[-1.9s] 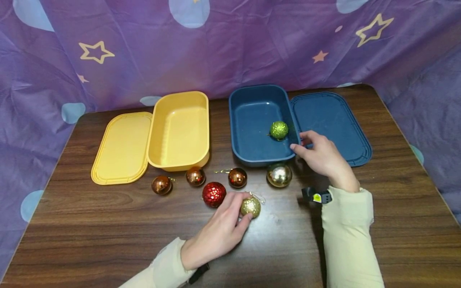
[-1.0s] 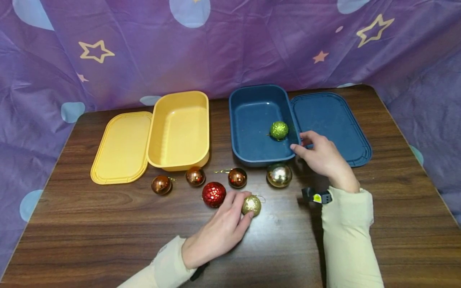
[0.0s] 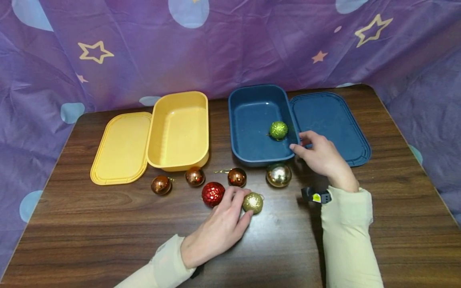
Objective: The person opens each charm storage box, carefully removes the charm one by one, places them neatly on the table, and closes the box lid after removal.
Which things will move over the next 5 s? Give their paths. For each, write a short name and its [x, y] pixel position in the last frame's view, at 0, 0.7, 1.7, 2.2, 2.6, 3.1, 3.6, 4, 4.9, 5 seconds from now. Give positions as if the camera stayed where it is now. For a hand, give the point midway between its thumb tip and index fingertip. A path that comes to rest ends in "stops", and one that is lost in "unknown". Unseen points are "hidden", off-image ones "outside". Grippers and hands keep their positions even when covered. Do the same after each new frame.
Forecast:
green glitter ball ornament: [278, 130] [278, 130] [278, 130] [278, 130] [280, 130] [281, 137] [282, 138] [278, 134] [266, 114] [264, 115]
left hand: [258, 200] [249, 184] [278, 125] [284, 126] [287, 127] [288, 134] [288, 137] [284, 133] [276, 114] [273, 116]

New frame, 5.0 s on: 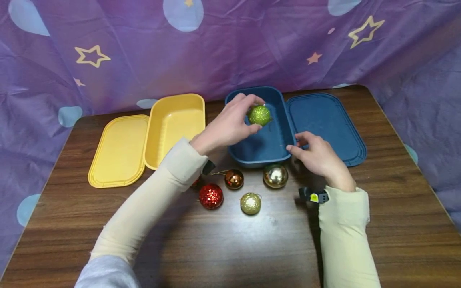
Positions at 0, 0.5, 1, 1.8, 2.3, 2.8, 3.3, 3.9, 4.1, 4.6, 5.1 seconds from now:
green glitter ball ornament: [259, 116] [245, 123] [218, 140] [173, 172] [168, 195] [172, 202] [174, 207] [175, 208] [175, 207] [178, 203] [177, 204]
left hand: [269, 116] [253, 125] [229, 140] [184, 173] [180, 194] [181, 202] [184, 205] [185, 203] [185, 202] stops

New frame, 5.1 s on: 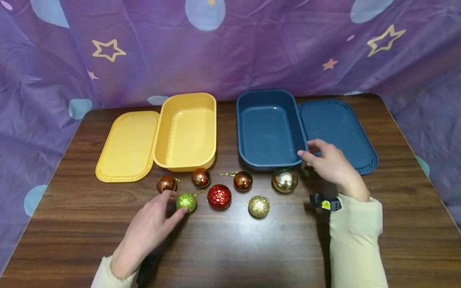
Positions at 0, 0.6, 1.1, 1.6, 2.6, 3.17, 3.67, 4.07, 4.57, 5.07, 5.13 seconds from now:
blue plastic box lid: [337, 135] [337, 135] [337, 135] [337, 135] [337, 135] [337, 136] [337, 137] [344, 132] [347, 126] [348, 113] [349, 111]
left hand: [191, 199] [206, 179] [236, 142] [239, 142] [244, 144] [243, 142] [243, 143] [245, 144] [247, 145] stops
right hand: [307, 147] [306, 147] [307, 147] [335, 139] [380, 169] [380, 169] [380, 168] [385, 156] [381, 143] [379, 137] [377, 136]

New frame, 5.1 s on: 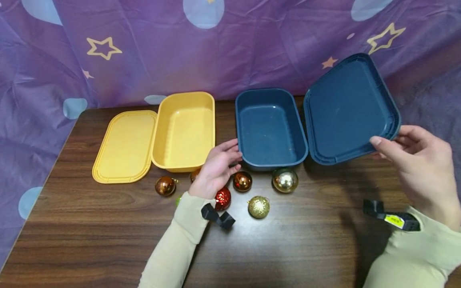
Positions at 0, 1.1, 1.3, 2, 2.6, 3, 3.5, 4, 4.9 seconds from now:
blue plastic box lid: [351, 111] [324, 105] [316, 106] [286, 114] [276, 120] [273, 123] stops
right hand: [378, 136] [345, 141] [334, 142] [294, 151] [264, 155] [259, 158] [258, 159] [256, 161] [261, 159]

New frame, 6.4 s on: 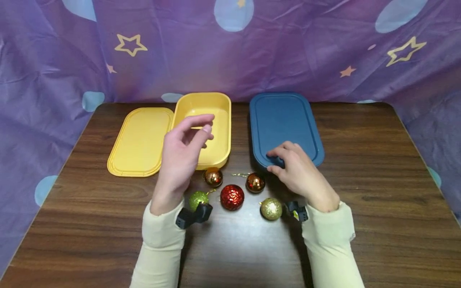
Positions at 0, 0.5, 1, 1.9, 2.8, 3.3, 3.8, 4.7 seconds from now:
yellow plastic box lid: [142, 142] [142, 142] [142, 142] [141, 142] [136, 140] [135, 135] [135, 131] [135, 118]
left hand: [219, 123] [139, 127] [114, 156] [121, 169] [116, 159] [118, 145] [118, 143] [116, 132]
right hand: [274, 161] [257, 145] [235, 149] [234, 153] stops

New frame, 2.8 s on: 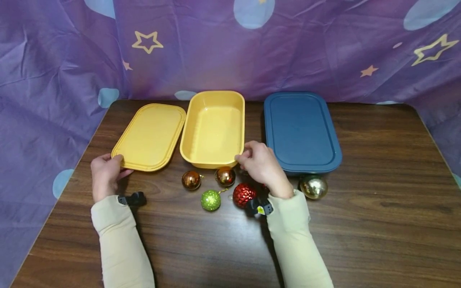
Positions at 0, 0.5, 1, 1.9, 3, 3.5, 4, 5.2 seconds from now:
yellow plastic box lid: [150, 137] [149, 132] [149, 129] [151, 115] [165, 109] [175, 106] [197, 108] [214, 124]
left hand: [129, 156] [132, 142] [132, 140] [131, 129] [156, 130] [174, 129] [203, 132] [238, 153]

